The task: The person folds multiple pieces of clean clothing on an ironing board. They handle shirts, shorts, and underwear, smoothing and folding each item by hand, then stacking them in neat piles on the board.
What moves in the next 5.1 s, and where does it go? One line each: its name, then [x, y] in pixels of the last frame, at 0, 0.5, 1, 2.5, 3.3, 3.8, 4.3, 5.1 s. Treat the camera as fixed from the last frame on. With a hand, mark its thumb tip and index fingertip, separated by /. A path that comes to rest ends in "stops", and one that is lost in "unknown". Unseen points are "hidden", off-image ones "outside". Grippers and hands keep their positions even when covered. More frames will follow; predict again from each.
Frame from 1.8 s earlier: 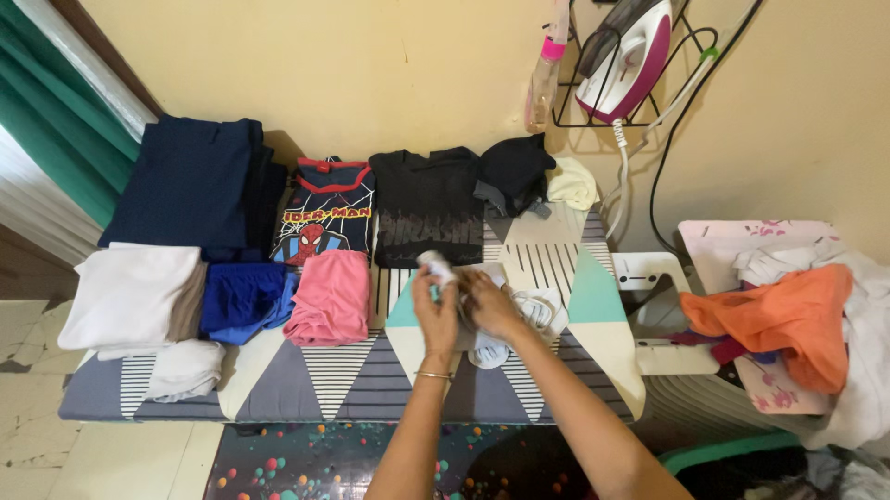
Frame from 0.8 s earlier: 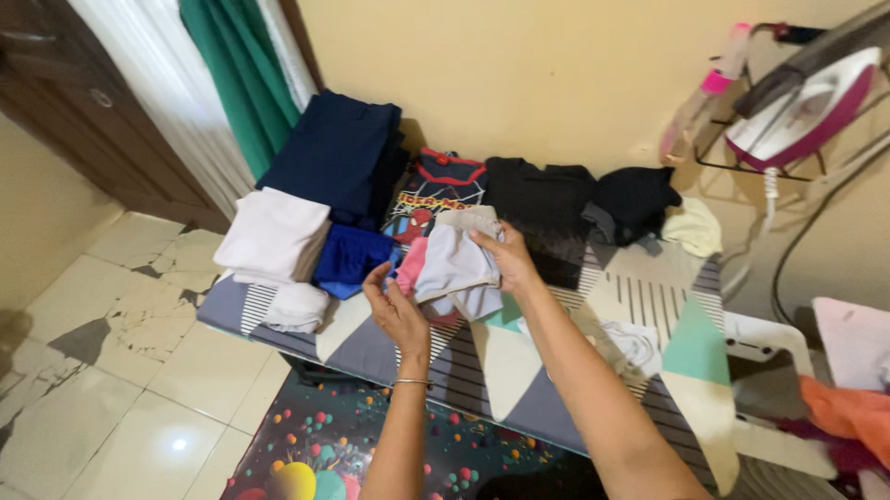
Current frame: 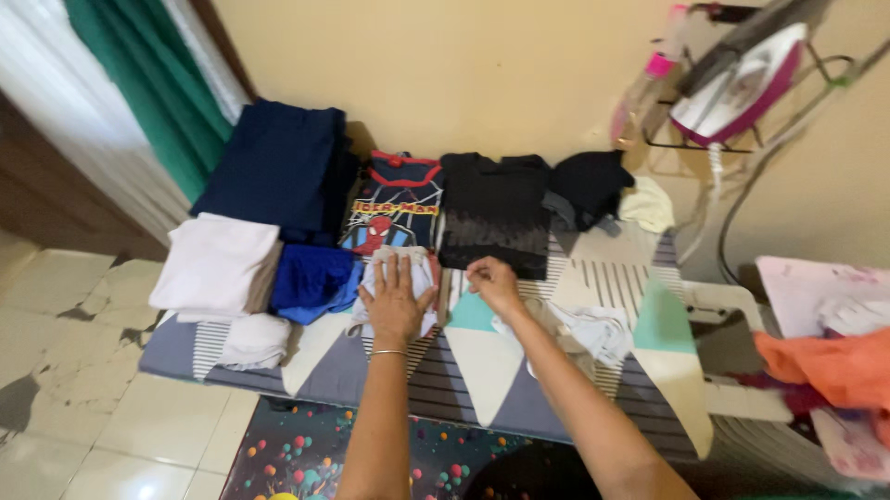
pale lavender underwear: [398, 289] [429, 303] stops
white underwear: [584, 335] [557, 334] [592, 330] [552, 305] [581, 308] [575, 282] [593, 284] [582, 344]
left hand: [437, 289]/[403, 255] [512, 300]/[495, 264] [576, 313]/[562, 310] [459, 288]/[475, 243] [522, 322]/[495, 292] [465, 274]/[496, 252] [517, 291]/[480, 292] [507, 266]/[507, 267]
right hand: [469, 274]/[470, 271] [552, 347]/[555, 330] [630, 281]/[626, 273] [643, 282]/[625, 281] [680, 263]/[644, 261] [676, 287]/[674, 279] [657, 289]/[700, 271] [691, 309]/[685, 313]

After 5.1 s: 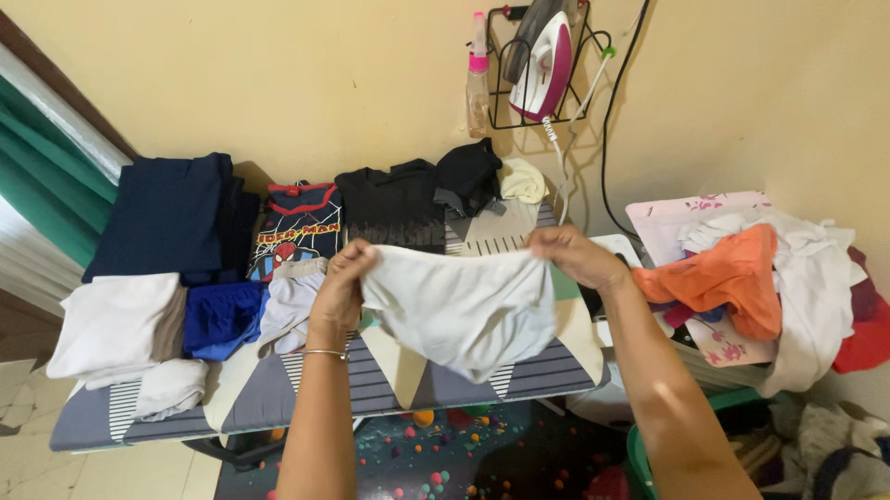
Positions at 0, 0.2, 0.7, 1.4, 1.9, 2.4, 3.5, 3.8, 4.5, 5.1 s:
white underwear: [459, 306] [478, 285] [457, 295] [467, 304] [465, 297] [453, 287] [442, 289] [454, 298] [289, 285] [296, 298]
left hand: [372, 253]/[374, 254] [398, 271]/[385, 282] [302, 275]/[304, 284] [449, 320]/[435, 291] [476, 368]/[474, 352] [468, 302]/[461, 269] [423, 286]/[413, 280] [478, 320]/[464, 284] [231, 305]/[213, 295] [337, 290]/[313, 268]
right hand: [531, 251]/[529, 257] [597, 212]/[587, 223] [602, 238]/[605, 250] [497, 321]/[497, 296] [510, 351]/[505, 346] [492, 267]/[502, 263] [448, 309]/[441, 280] [474, 275]/[485, 278] [310, 256]/[310, 246] [335, 282]/[341, 270]

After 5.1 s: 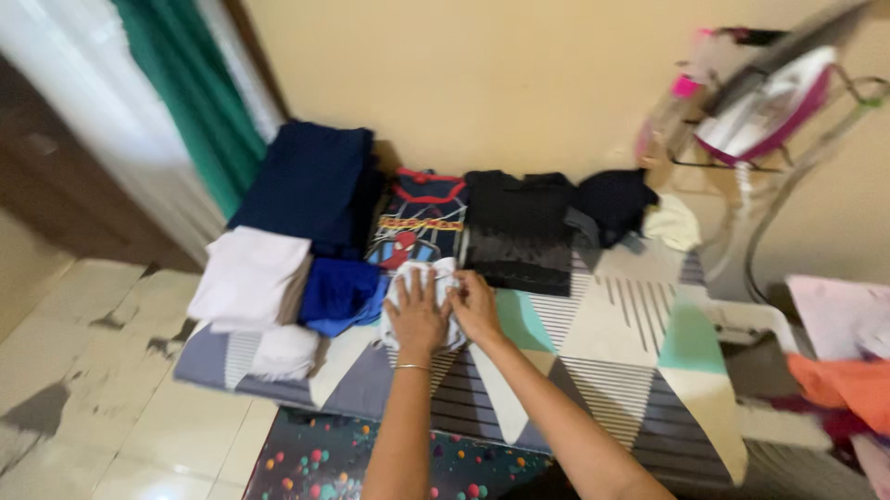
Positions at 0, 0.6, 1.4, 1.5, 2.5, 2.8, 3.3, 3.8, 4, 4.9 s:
orange underwear: [845, 383] [845, 383] [857, 376] [857, 375] outside [850, 353] [672, 329] [596, 342] [618, 313] [627, 354]
left hand: [451, 297]/[430, 268] [738, 324]/[699, 281] outside/[855, 353] outside/[847, 360] outside outside [661, 293]/[665, 290] [566, 306]/[571, 307] [561, 308]/[595, 306] [588, 313]/[587, 324]
right hand: [451, 288]/[458, 276] [731, 317]/[751, 307] outside outside outside outside [734, 291]/[746, 288] [693, 300]/[666, 296] [722, 283]/[697, 269] [743, 308]/[747, 315]

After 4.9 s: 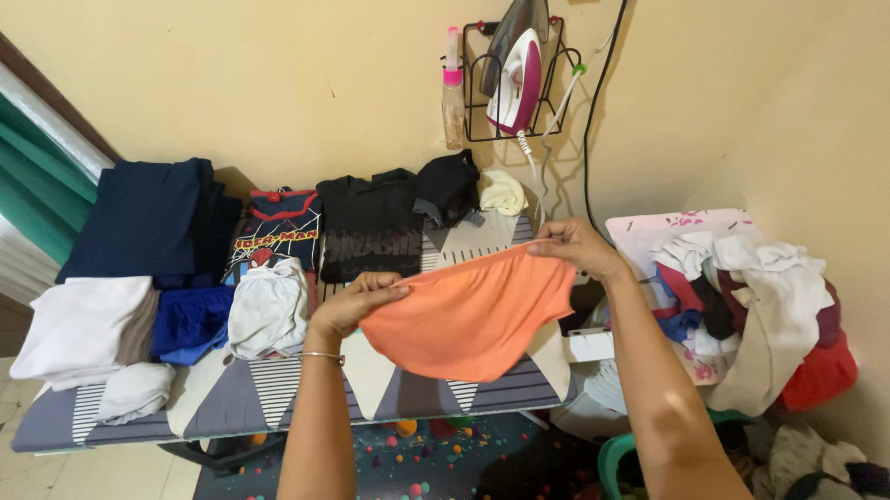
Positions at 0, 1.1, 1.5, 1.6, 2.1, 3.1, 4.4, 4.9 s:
orange underwear: [470, 314] [484, 236] [463, 303] [463, 307] [464, 319] [470, 322] [439, 328] [277, 299]
left hand: [405, 283]/[408, 293] [397, 217]/[386, 213] [377, 301]/[363, 300] [376, 304]/[356, 298] [389, 312]/[382, 309] [472, 320]/[468, 315] [406, 315]/[383, 324] [251, 302]/[232, 298]
right hand: [531, 252]/[539, 257] [590, 209]/[590, 209] [511, 316]/[506, 319] [509, 290]/[508, 291] [486, 265]/[493, 258] [515, 368]/[511, 360] [410, 310]/[410, 294] [294, 280]/[301, 267]

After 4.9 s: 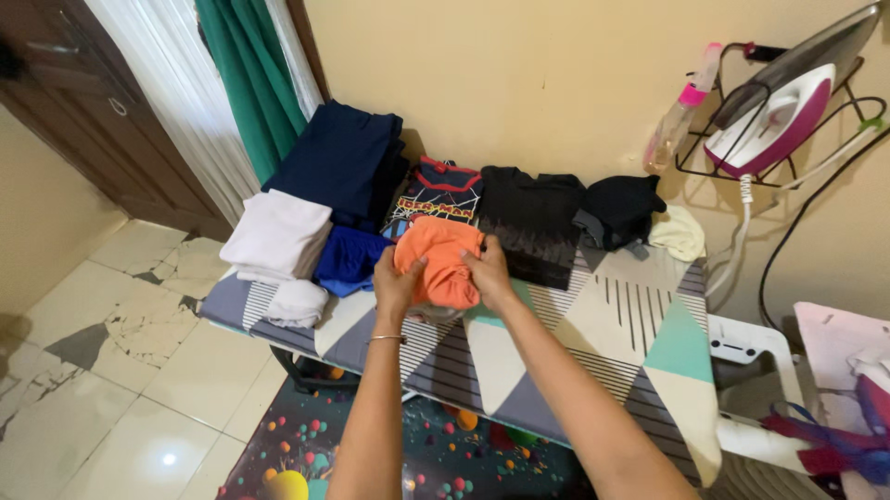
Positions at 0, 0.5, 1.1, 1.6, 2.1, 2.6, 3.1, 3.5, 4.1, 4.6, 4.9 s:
bunch of white and maroon garments: outside outside outside outside outside outside outside outside [844, 337] [608, 314] [634, 330]
sage green underwear: hidden hidden hidden hidden hidden hidden outside outside [843, 377] [683, 330] [650, 330]
left hand: [426, 257]/[408, 246] [459, 273]/[441, 242] [613, 295]/[591, 249] [831, 436]/[820, 390] outside outside outside outside [695, 320]/[700, 304] [541, 303]/[513, 271] [646, 367]/[627, 307]
right hand: [461, 250]/[470, 239] [464, 260]/[478, 247] [603, 300]/[618, 291] [868, 419]/outside outside outside outside outside [880, 352]/outside [708, 297]/[712, 281] [670, 292]/[676, 276]

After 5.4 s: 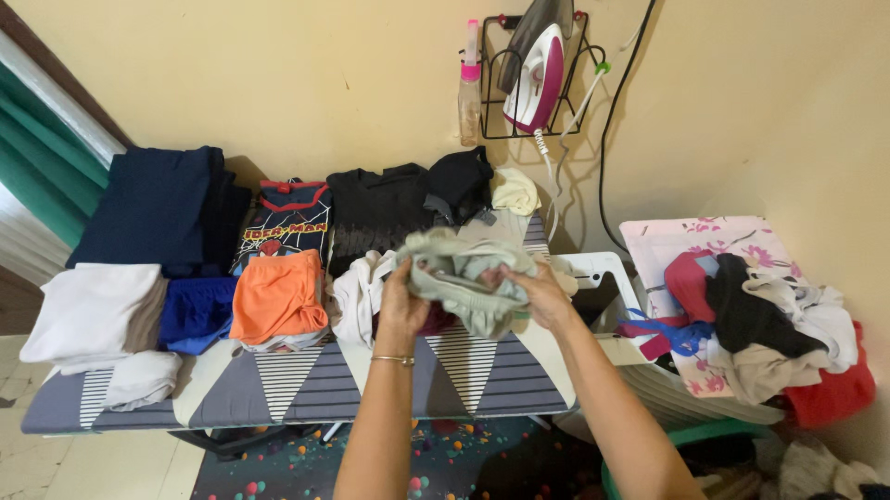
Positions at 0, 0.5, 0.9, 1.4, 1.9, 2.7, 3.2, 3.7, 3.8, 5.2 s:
sage green underwear: [467, 279] [484, 286] [449, 283] [456, 270] [463, 267] [499, 295] [532, 251] [499, 306] [499, 306] [472, 282]
left hand: [413, 257]/[418, 255] [459, 299]/[472, 287] [417, 268]/[437, 256] [394, 271]/[424, 246] [395, 266]/[406, 259] [412, 230]/[423, 243] [464, 232]/[452, 224] [429, 279]/[428, 257] [452, 297]/[452, 271] [455, 260]/[450, 256]
right hand: [502, 272]/[494, 270] [525, 237]/[499, 227] [505, 285]/[472, 283] [528, 283]/[515, 272] [473, 297]/[501, 267] [565, 244]/[570, 244] [598, 225]/[616, 216] [496, 331]/[500, 319] [540, 300]/[553, 288] [476, 291]/[479, 284]

